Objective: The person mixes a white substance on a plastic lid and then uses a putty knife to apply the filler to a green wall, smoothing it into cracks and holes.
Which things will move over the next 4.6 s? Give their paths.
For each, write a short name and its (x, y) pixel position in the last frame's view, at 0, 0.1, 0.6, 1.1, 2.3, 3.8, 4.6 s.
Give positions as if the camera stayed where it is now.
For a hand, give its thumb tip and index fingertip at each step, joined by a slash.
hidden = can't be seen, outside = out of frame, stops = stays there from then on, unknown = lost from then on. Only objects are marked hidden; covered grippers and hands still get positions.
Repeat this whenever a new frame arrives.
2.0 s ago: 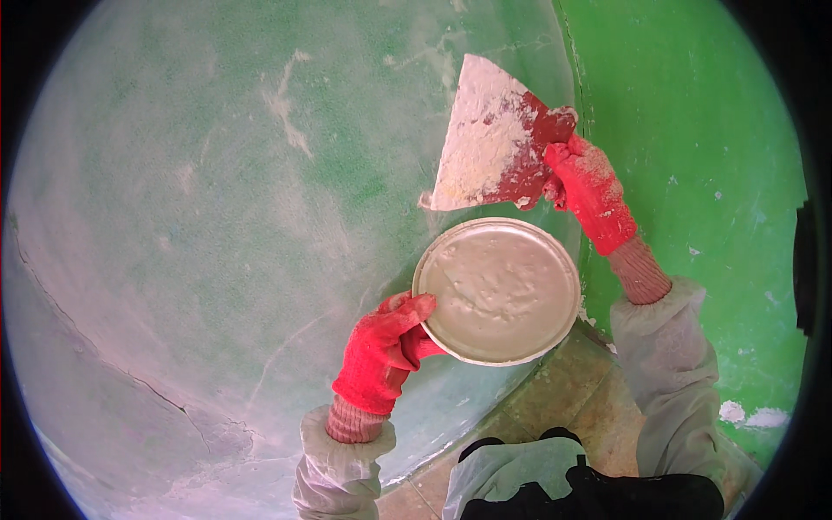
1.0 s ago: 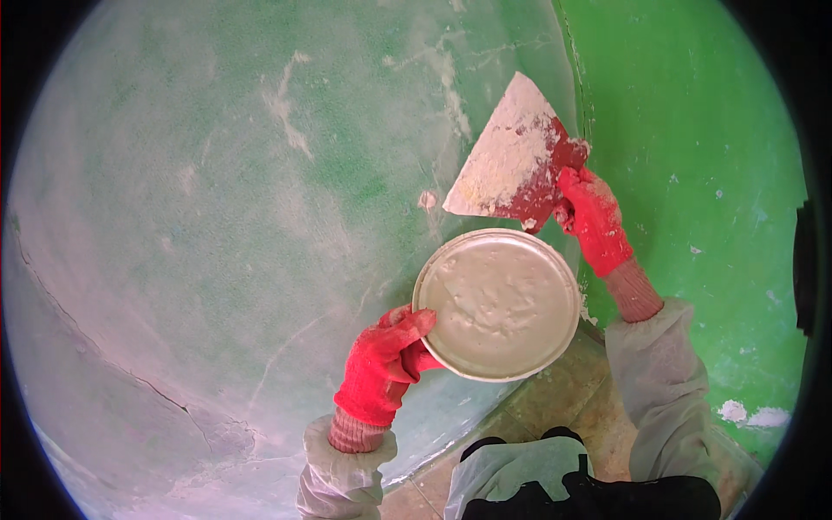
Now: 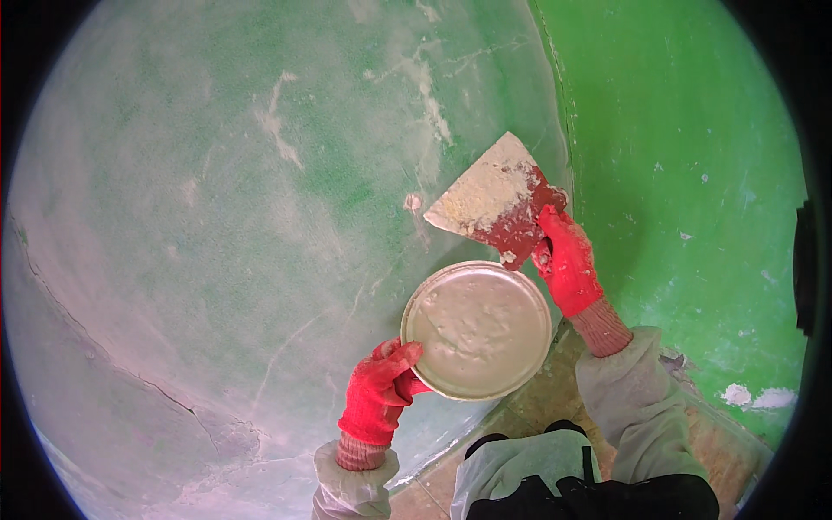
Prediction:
red putty knife caked with white filler: (501, 201) (498, 199) (495, 197) (485, 184) (485, 189) (498, 250) (510, 275)
round white plastic lid with filler: (476, 330) (477, 330) (476, 332) (475, 333) (478, 335) (485, 346) (488, 342)
left hand: (414, 353)/(422, 350) (413, 353)/(422, 350) (412, 349)/(423, 348) (413, 353)/(423, 347) (413, 350)/(423, 346) (429, 351)/(441, 351) (440, 359)/(453, 353)
right hand: (548, 209)/(540, 222) (544, 206)/(536, 219) (540, 201)/(529, 205) (530, 189)/(521, 193) (529, 199)/(518, 205) (540, 244)/(537, 250) (545, 253)/(543, 263)

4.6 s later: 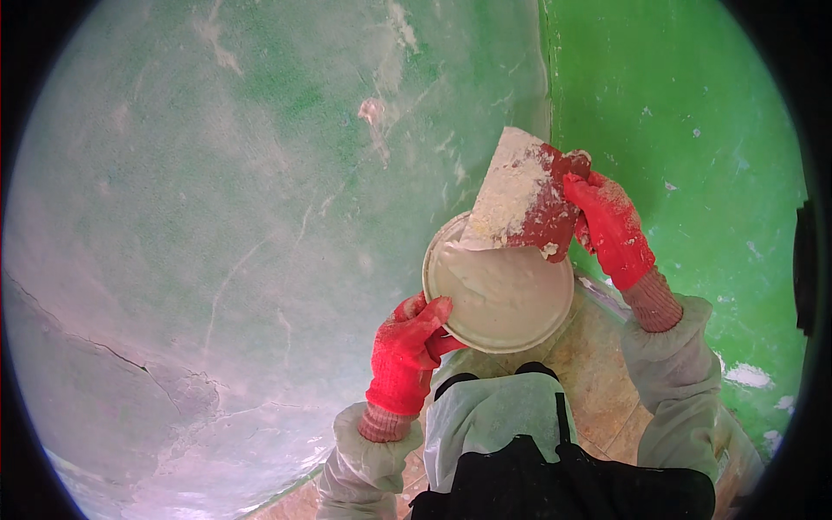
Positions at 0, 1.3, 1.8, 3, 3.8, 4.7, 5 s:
red putty knife caked with white filler: (524, 198) (515, 224) (504, 142) (546, 29) (560, 138) (549, 100) (550, 81)
round white plastic lid with filler: (498, 279) (502, 280) (494, 256) (515, 255) (514, 270) (526, 244) (534, 249)
left hand: (441, 303)/(450, 291) (454, 307)/(461, 300) (425, 283)/(437, 269) (419, 289)/(433, 267) (419, 290)/(428, 272) (422, 283)/(424, 248) (425, 284)/(430, 255)
right hand: (572, 179)/(563, 188) (563, 222)/(556, 231) (560, 152)/(556, 167) (626, 84)/(609, 69) (624, 164)/(616, 146) (630, 129)/(620, 108) (627, 111)/(616, 93)

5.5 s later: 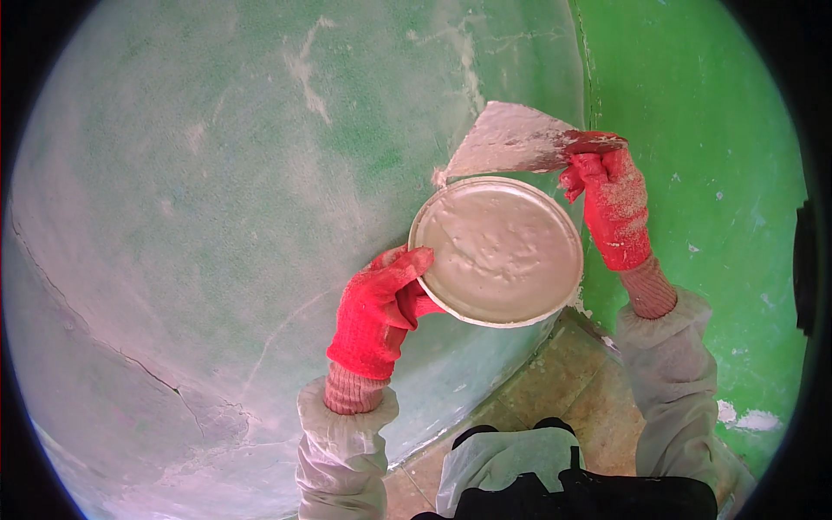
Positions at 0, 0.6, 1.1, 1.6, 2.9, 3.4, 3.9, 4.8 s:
red putty knife caked with white filler: (520, 142) (511, 136) (511, 124) (518, 126) (521, 126) (509, 115) (517, 107) (517, 125)
round white plastic lid with filler: (495, 252) (495, 250) (495, 252) (495, 254) (494, 283) stops
left hand: (419, 259)/(429, 253) (417, 255)/(429, 249) (416, 263)/(427, 255) (417, 258)/(428, 253) (425, 284)/(436, 285) stops
right hand: (576, 154)/(570, 143) (568, 142)/(562, 132) (566, 134)/(559, 126) (570, 139)/(563, 132) (561, 141)/(555, 134) (555, 130)/(549, 125) (559, 126)/(554, 120) (562, 137)/(557, 131)

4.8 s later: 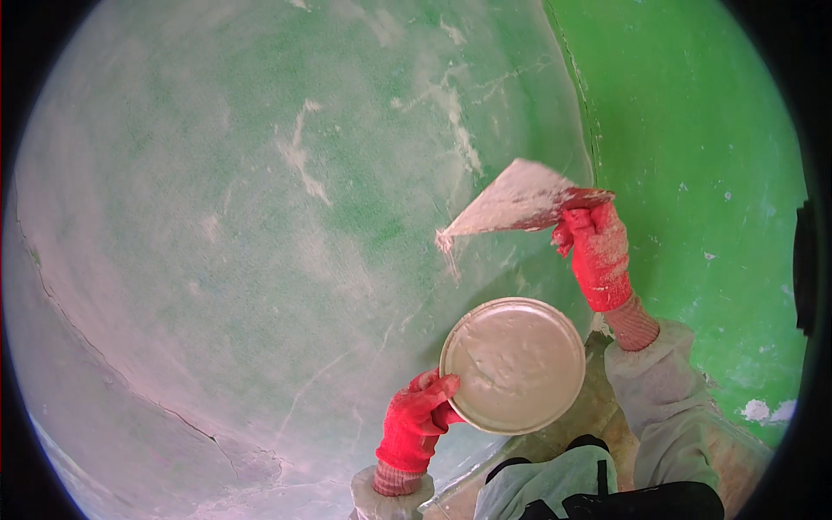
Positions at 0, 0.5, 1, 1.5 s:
red putty knife caked with white filler: (523, 201) (521, 188) (506, 179) (509, 176)
right hand: (569, 208)/(563, 200) (566, 198)/(560, 191) (550, 187)/(543, 176) (544, 182)/(536, 174)

